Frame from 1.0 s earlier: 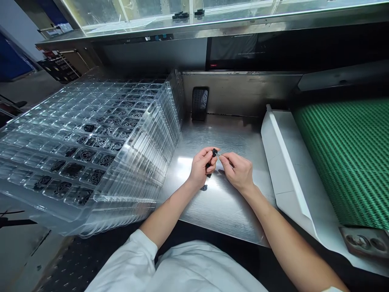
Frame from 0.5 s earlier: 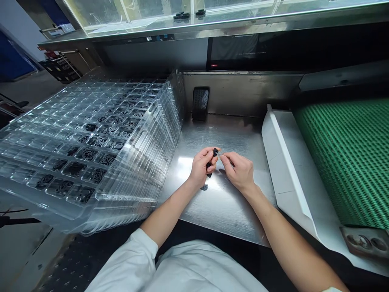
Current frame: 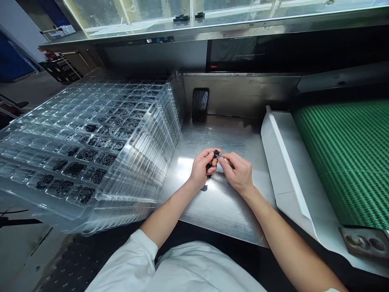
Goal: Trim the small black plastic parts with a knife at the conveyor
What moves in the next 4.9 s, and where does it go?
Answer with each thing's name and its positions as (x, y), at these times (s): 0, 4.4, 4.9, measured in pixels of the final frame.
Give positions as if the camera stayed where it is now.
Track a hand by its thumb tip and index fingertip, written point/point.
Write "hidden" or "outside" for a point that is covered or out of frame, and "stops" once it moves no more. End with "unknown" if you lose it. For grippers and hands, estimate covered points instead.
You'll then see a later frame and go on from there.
small trimming knife: (225, 159) (221, 165) (219, 164)
left hand: (216, 152)/(220, 151) (132, 75)/(127, 69) unknown

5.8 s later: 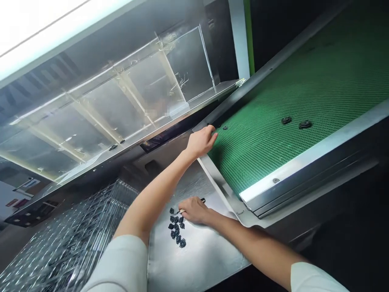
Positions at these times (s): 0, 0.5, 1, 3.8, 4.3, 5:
small trimming knife: (184, 210) (191, 205) (192, 206) hidden (180, 212) (180, 213)
small black plastic part: (226, 127) hidden hidden (186, 186) (189, 201) (185, 202)
left hand: (217, 135)/(214, 134) (222, 124)/(220, 124) (221, 127)/(219, 127) (178, 193)/(174, 192) (182, 212)/(177, 209) (177, 216)/(174, 210)
right hand: (182, 211)/(181, 213) (181, 214)/(181, 212) (181, 215)/(181, 214) (177, 196)/(180, 195) (170, 218)/(175, 205) (169, 218)/(173, 209)

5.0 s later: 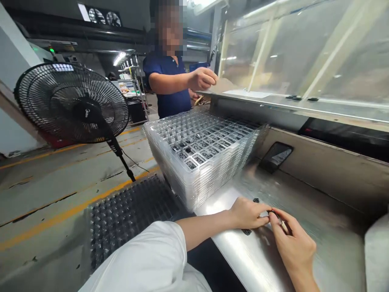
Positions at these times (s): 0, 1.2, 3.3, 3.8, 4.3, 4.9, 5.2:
small trimming knife: (284, 227) (283, 226) hidden hidden (294, 227) (308, 229) (305, 228)
left hand: (269, 218)/(268, 210) (265, 218)/(270, 213) (121, 209)/(119, 211) (116, 214)/(120, 211) (217, 255)/(227, 259) (301, 217)/(302, 221) (300, 221)/(299, 218)

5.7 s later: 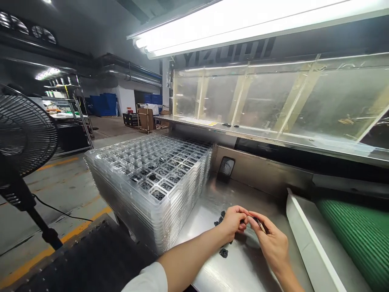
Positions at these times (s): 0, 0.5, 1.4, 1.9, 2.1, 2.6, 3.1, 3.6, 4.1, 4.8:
left hand: (248, 219)/(247, 214) (256, 215)/(251, 218) (253, 223)/(252, 226) (250, 222)/(250, 225) (250, 222)/(249, 224) (249, 217)/(250, 223) (252, 213)/(250, 224) (250, 209)/(248, 219) (249, 209)/(251, 216) (248, 211)/(249, 216)

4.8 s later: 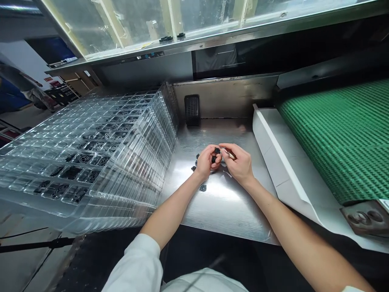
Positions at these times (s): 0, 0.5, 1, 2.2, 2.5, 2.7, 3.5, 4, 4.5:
small trimming knife: (230, 155) (226, 157) (226, 157) (231, 154) (232, 153) (234, 153) (231, 153) (222, 152) (220, 153)
left hand: (216, 147)/(219, 150) (214, 148)/(218, 150) (215, 146)/(217, 147) (218, 147)/(221, 148) (217, 147)/(219, 147) (219, 147)/(221, 147) (215, 146)/(217, 147) (215, 147)/(214, 146) (215, 146)/(213, 145)
right hand: (223, 150)/(219, 147) (218, 153)/(216, 148) (216, 153)/(216, 147) (219, 150)/(222, 147) (220, 150)/(220, 147) (221, 149)/(224, 142) (220, 149)/(221, 145) (223, 148)/(220, 156) (220, 151)/(218, 156)

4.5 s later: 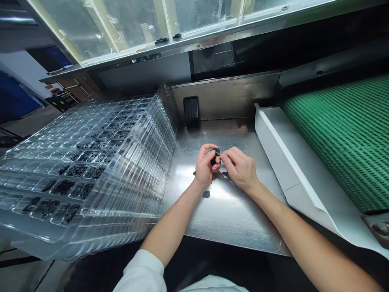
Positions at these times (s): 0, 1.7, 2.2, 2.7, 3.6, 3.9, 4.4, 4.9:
small trimming knife: (223, 157) hidden hidden hidden (236, 160) (236, 159) (237, 157) (236, 156)

